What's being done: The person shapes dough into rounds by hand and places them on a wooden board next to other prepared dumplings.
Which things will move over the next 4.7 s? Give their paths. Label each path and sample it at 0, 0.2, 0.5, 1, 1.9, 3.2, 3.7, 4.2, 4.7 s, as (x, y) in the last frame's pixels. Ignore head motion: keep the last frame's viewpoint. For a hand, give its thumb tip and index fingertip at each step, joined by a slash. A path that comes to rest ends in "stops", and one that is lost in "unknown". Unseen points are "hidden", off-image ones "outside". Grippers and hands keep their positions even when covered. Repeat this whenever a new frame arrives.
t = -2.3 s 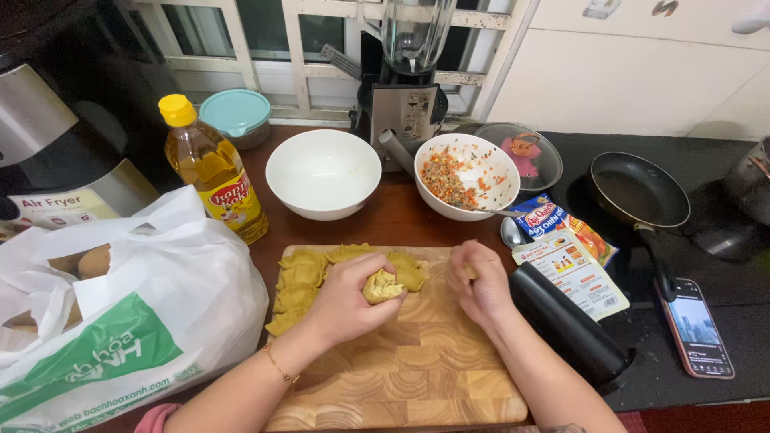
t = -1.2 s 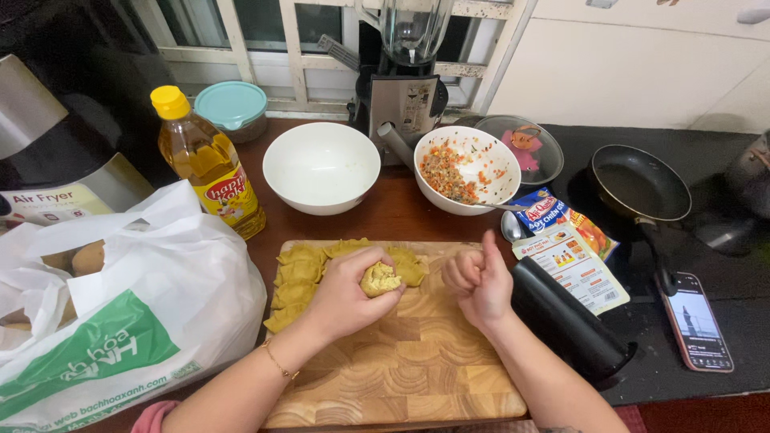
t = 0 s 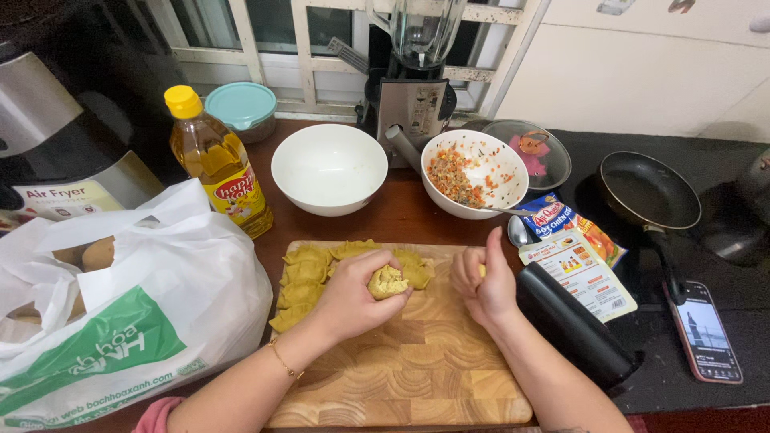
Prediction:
large lump of yellow dough: (386, 284) (387, 284) (388, 283) (387, 284) (387, 284) (345, 180) (341, 168) (408, 286) (402, 400)
small ball of yellow dough: (481, 271) (481, 272) (474, 268) (464, 263) hidden hidden (415, 290) (447, 276) (449, 313)
left hand: (404, 296)/(397, 280) (404, 297)/(399, 281) (403, 296)/(398, 280) (403, 295)/(399, 280) (403, 296)/(397, 281) (357, 187)/(343, 166) (345, 179)/(332, 163) (439, 331)/(422, 281) outside/(407, 399)
right hand: (501, 228)/(477, 283) (499, 229)/(477, 283) (473, 238)/(464, 268) (473, 253)/(463, 258) (455, 244)/(447, 241) (431, 269)/(431, 295) (411, 303)/(406, 277) (459, 251)/(430, 264) (405, 417)/(437, 419)

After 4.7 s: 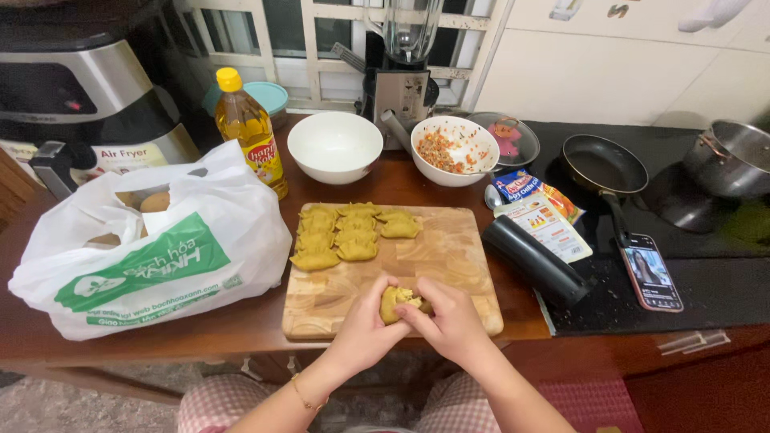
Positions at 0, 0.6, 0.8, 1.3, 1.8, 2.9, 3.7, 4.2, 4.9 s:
large lump of yellow dough: (398, 303) (386, 317) (379, 326) (360, 287) (330, 132) (344, 166) stops
small ball of yellow dough: (434, 242) (435, 274) (436, 287) (443, 278) (448, 271) hidden (382, 231) (362, 231) (372, 230)
left hand: (417, 320)/(401, 296) (405, 326)/(399, 308) (393, 334)/(397, 317) (378, 289)/(371, 271) (334, 145)/(326, 129) (356, 217)/(362, 263) (384, 221)/(385, 221) (364, 217)/(364, 236) (378, 211)/(385, 215)
right hand: (400, 307)/(424, 310) (413, 299)/(417, 313) (444, 272)/(443, 284) (494, 258)/(473, 296) (436, 261)/(431, 260) (417, 250)/(410, 215) (434, 192)/(427, 205) (434, 194)/(427, 210) (430, 197)/(423, 212)

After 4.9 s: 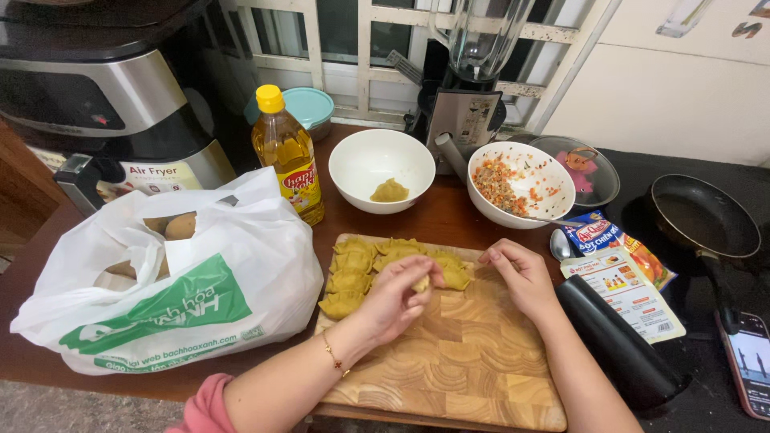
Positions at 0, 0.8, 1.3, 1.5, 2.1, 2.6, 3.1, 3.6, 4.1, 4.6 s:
small ball of yellow dough: (420, 284) (423, 289) (426, 292) (426, 292) (426, 293) (426, 294) (430, 295) (400, 296) hidden hidden
left hand: (429, 262)/(437, 268) (438, 274)/(437, 280) (434, 272)/(440, 275) (417, 256)/(405, 296) (425, 262)/(412, 302) (437, 270)/(442, 279) (437, 277)/(442, 277) (401, 257)/(399, 297) (400, 250)/(394, 301) (417, 255)/(408, 303)
right hand: (492, 248)/(481, 264) (481, 256)/(480, 270) stops

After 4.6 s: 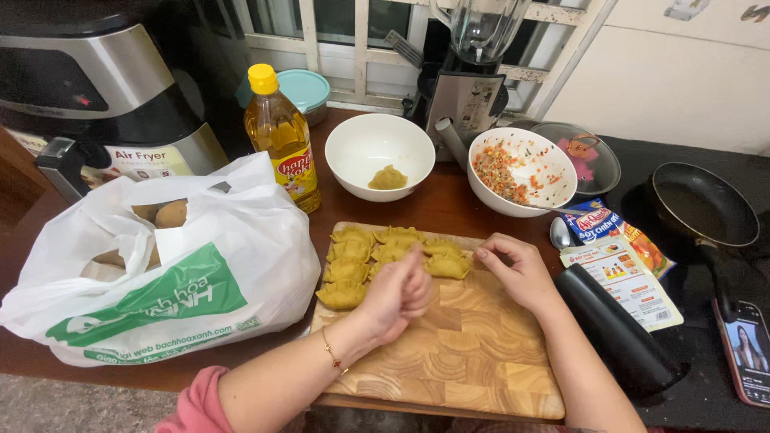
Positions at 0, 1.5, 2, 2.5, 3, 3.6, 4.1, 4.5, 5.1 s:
small ball of yellow dough: hidden hidden hidden hidden hidden hidden (525, 267) (522, 248) (536, 261)
left hand: (416, 244)/(406, 292) (468, 351)/(466, 347) (532, 364)/(536, 326) (542, 363)/(543, 321) (479, 366)/(447, 332) (523, 236)/(516, 222) (491, 306)/(479, 320) (507, 366)/(484, 360) (503, 362)/(479, 359)
right hand: (479, 249)/(479, 263) (484, 247)/(484, 257) (497, 243)/(493, 255) (526, 223)/(512, 244) (513, 237)/(505, 264) (483, 249)/(469, 240) (545, 227)/(514, 268) (530, 234)/(520, 250) (555, 224)/(532, 269)

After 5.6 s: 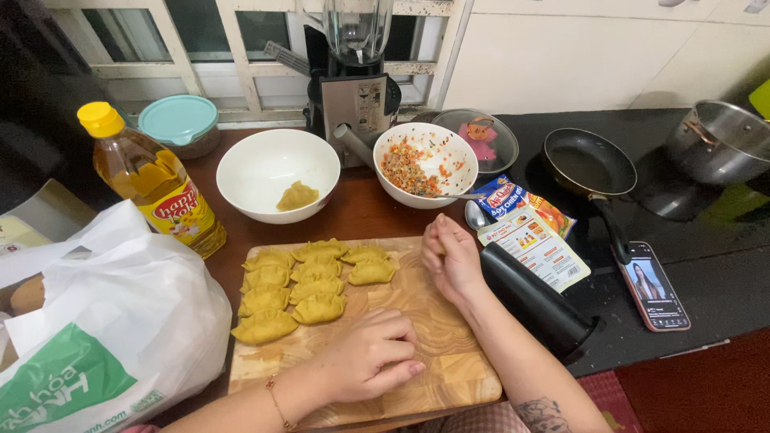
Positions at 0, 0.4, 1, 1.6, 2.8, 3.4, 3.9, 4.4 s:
small ball of yellow dough: (442, 250) (442, 243) (451, 253) hidden hidden (648, 430) hidden hidden
left hand: (424, 366)/(404, 367) (423, 366)/(398, 369) (422, 368)/(401, 369) (422, 367)/(401, 368) (418, 376)/(405, 377) (416, 381)/(392, 379) (420, 378)/(396, 379) (421, 373)/(396, 376)
right hand: (437, 218)/(436, 238) (443, 225)/(443, 247) (460, 222)/(450, 257) (463, 217)/(460, 260) unknown

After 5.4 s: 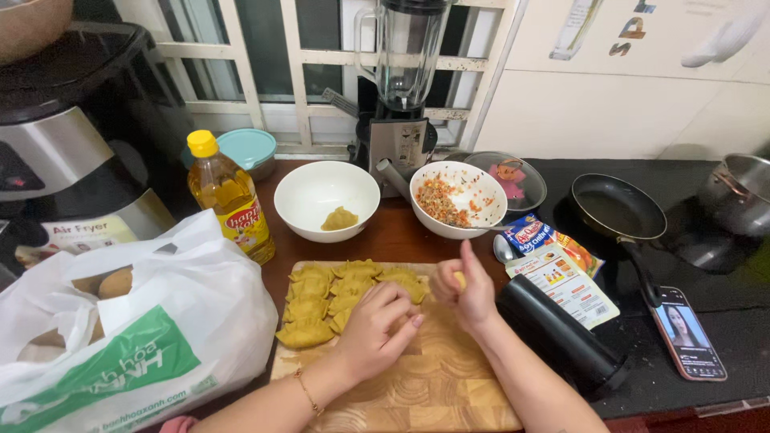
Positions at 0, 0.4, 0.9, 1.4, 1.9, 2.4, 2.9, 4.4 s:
small ball of yellow dough: (460, 280) (422, 296) (386, 325) (374, 339) (373, 358) hidden hidden hidden
left hand: (421, 318)/(413, 318) (426, 305)/(426, 279) (383, 296)/(394, 318) (364, 315)/(382, 331) (371, 322)/(373, 368) (414, 371)/(428, 356) (466, 370)/(450, 307) (479, 426)/(481, 364)
right hand: (464, 240)/(460, 289) (462, 260)/(390, 269) (452, 258)/(404, 264) (440, 264)/(404, 282) (429, 269)/(404, 289) (428, 276)/(408, 294) (465, 260)/(429, 272) (485, 251)/(446, 262)

